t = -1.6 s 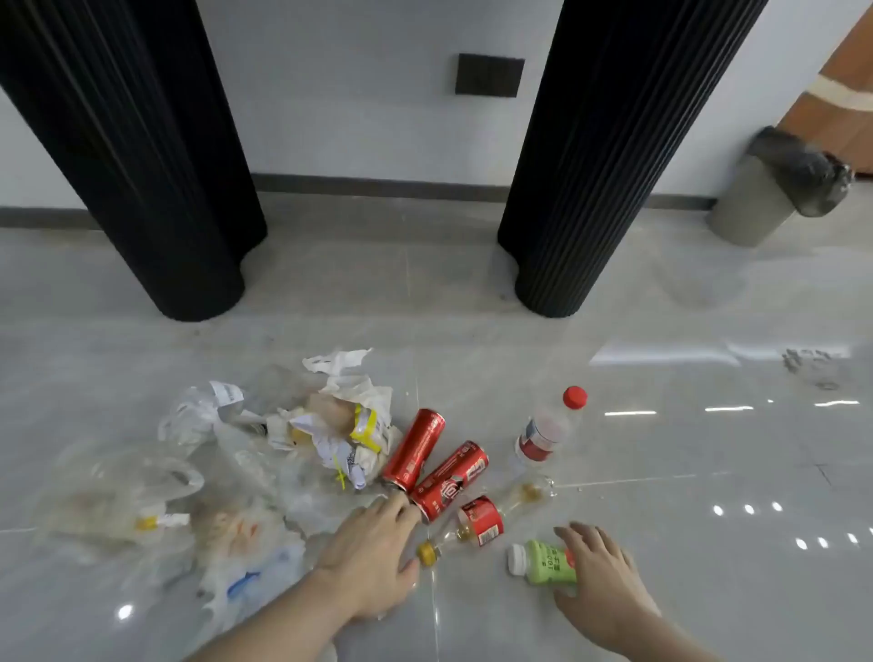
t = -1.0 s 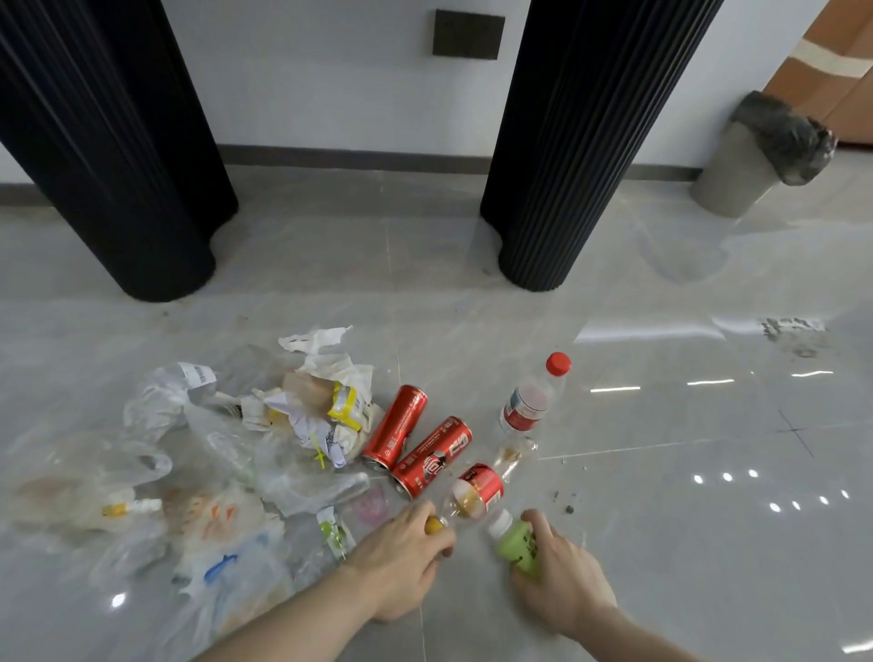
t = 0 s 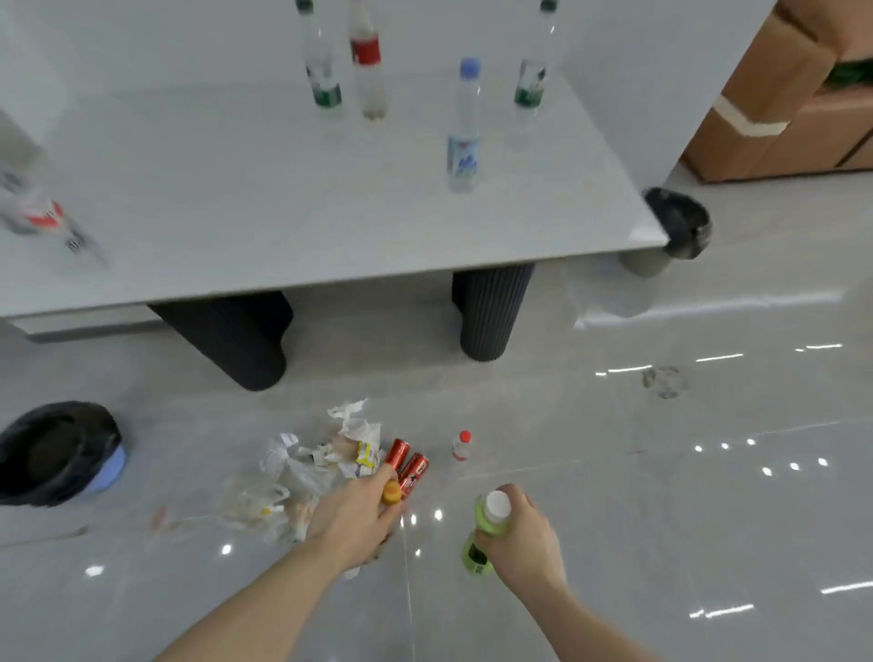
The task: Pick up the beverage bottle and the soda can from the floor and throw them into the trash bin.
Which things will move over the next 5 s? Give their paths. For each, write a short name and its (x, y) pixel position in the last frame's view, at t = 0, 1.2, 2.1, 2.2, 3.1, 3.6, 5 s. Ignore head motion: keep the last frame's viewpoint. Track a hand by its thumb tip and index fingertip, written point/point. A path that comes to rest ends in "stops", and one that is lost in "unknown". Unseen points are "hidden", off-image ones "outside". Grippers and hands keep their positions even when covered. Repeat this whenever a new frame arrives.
clear bottle with yellow cap and red label: (390, 497) (773, 230) (805, 89) (812, 84) (779, 83) (725, 141) (732, 124)
green bottle with white cap: (484, 534) (809, 291) (822, 168) (824, 162) (794, 143) (729, 197) (680, 228)
left hand: (406, 498)/(385, 493) (783, 221)/(760, 216) (818, 84)/(802, 84) (821, 77)/(806, 78) (783, 83)/(770, 85) (730, 143)/(720, 143) (722, 137)/(706, 139)
right hand: (483, 535)/(492, 509) (858, 269)/outside (870, 125)/outside (872, 117)/outside (826, 94)/(835, 85) (760, 157)/(761, 150) (777, 131)/(763, 128)

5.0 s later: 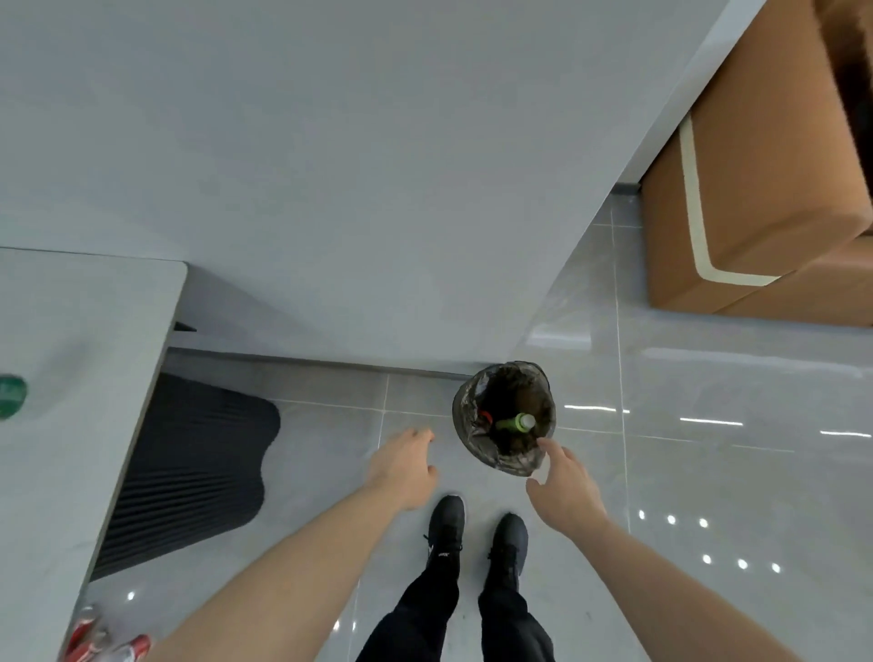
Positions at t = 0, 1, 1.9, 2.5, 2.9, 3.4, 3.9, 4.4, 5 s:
left hand: (430, 462)/(429, 436) outside outside outside outside outside outside outside outside
right hand: (534, 480)/(541, 440) outside outside outside outside outside outside outside outside

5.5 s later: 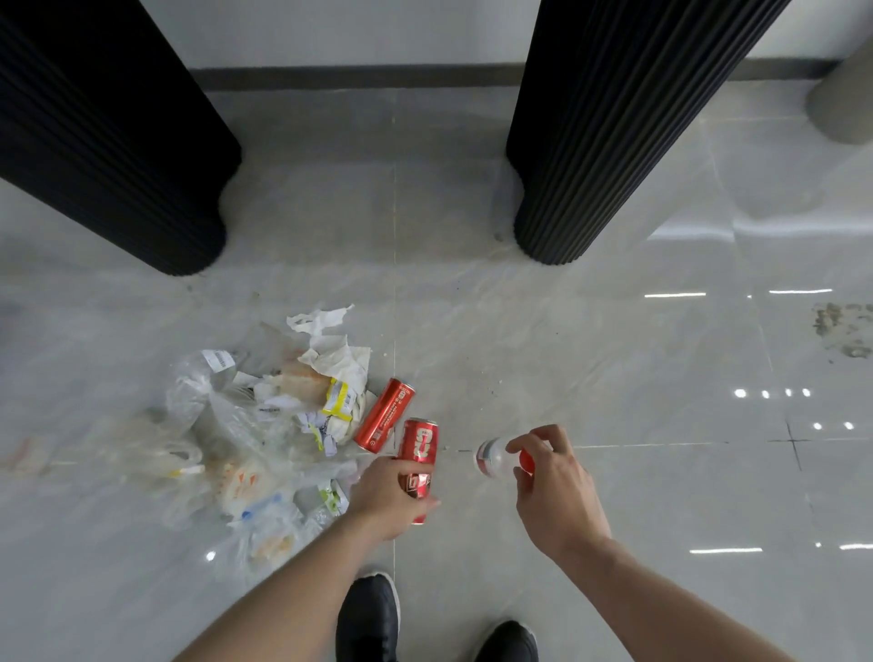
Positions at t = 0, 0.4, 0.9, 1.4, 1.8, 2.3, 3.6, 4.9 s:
small clear bottle with red cap: (501, 459) (519, 479) outside hidden hidden hidden outside outside
red soda can with printed graphic: (416, 467) (418, 488) outside hidden hidden hidden outside outside
left hand: (440, 507)/(434, 473) (431, 543)/(387, 490) unknown
right hand: (524, 465)/(510, 451) (570, 497)/(544, 468) unknown

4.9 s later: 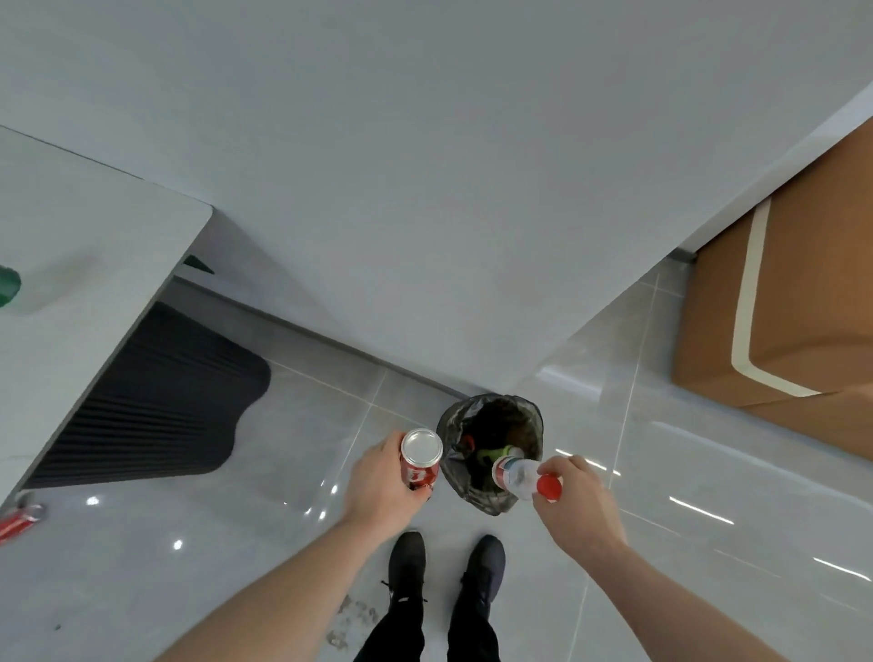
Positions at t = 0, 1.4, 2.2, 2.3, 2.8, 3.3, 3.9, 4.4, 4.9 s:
small clear bottle with red cap: (522, 476) (504, 460) (504, 460) (504, 460) (504, 460) (504, 460) hidden hidden hidden
red soda can with printed graphic: (420, 459) (489, 447) (489, 440) (489, 440) (489, 440) (489, 440) (489, 440) (489, 440) hidden
left hand: (437, 486)/(416, 448) (487, 451)/(484, 427) (399, 500)/(402, 460) (373, 525)/(380, 474) outside/(223, 613) outside outside outside outside
right hand: (544, 490)/(538, 471) (535, 478)/(527, 466) (488, 506)/(496, 469) (471, 527)/(484, 479) outside/(400, 619) outside outside outside outside

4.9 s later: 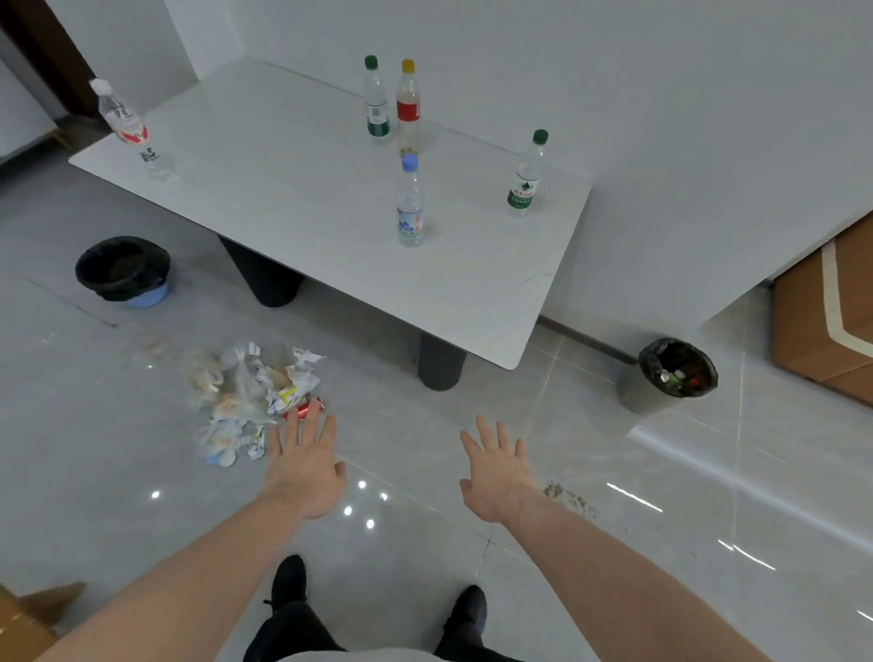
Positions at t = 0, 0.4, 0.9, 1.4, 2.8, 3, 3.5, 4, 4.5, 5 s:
red soda can: (306, 408) (306, 408) (306, 408) (306, 408) (303, 410) (302, 419) (258, 393) (165, 338) (142, 340) (227, 340)
left hand: (342, 455)/(328, 407) (194, 450)/(196, 405) (138, 433)/(142, 390) (110, 365)/(128, 330) (234, 395)/(247, 375) (235, 393)/(247, 373) (167, 380)/(191, 359) (79, 326)/(112, 294) (52, 312)/(91, 273) (110, 302)/(146, 266)
right hand: (465, 474)/(467, 426) (314, 471)/(332, 424) (276, 464)/(296, 420) (229, 411)/(258, 379) (302, 403)/(318, 408) (297, 408)/(320, 407) (251, 392)/(270, 375) (153, 343)/(177, 323) (129, 346)/(161, 326) (224, 327)/(250, 349)

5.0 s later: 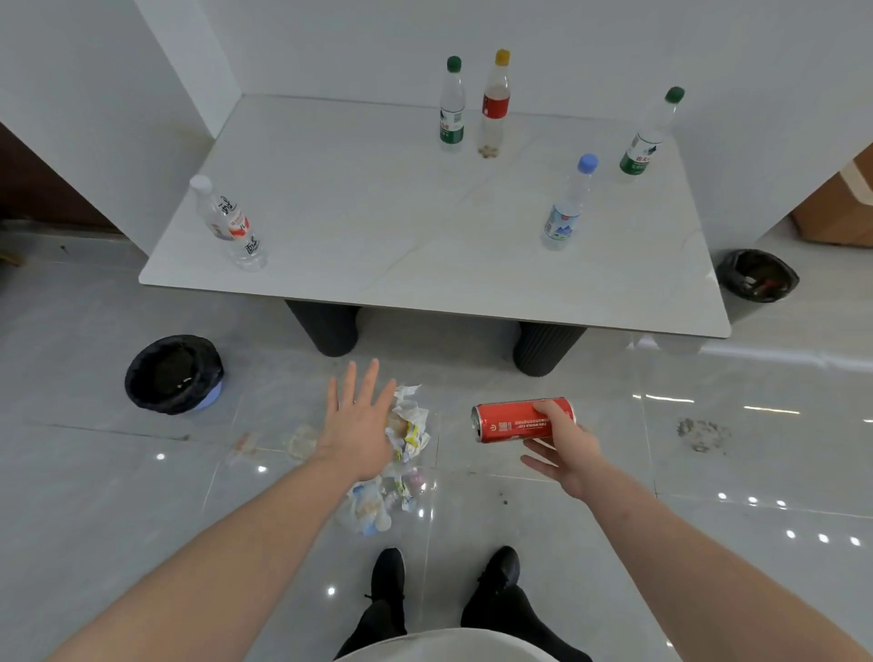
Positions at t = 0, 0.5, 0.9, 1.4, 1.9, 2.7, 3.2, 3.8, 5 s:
red soda can: (522, 419) (614, 372) (632, 327) (649, 264) (691, 239) (693, 256) (751, 295) outside outside
clear water bottle with blue cap: (567, 207) (567, 207) (567, 207) (567, 207) (573, 205) (580, 233) (623, 244) (759, 253) (857, 240)
left hand: (380, 428)/(389, 373) (461, 377)/(465, 316) (484, 296)/(500, 241) (507, 229)/(522, 188) (590, 176)/(593, 146) (609, 198)/(599, 189) (662, 226)/(665, 206) (839, 240)/(837, 213) outside
right hand: (532, 408)/(544, 419) (621, 364)/(603, 382) (634, 327)/(616, 336) (630, 270)/(635, 283) (665, 255)/(673, 253) (689, 268)/(682, 248) (740, 305)/(726, 277) outside/(872, 297) outside

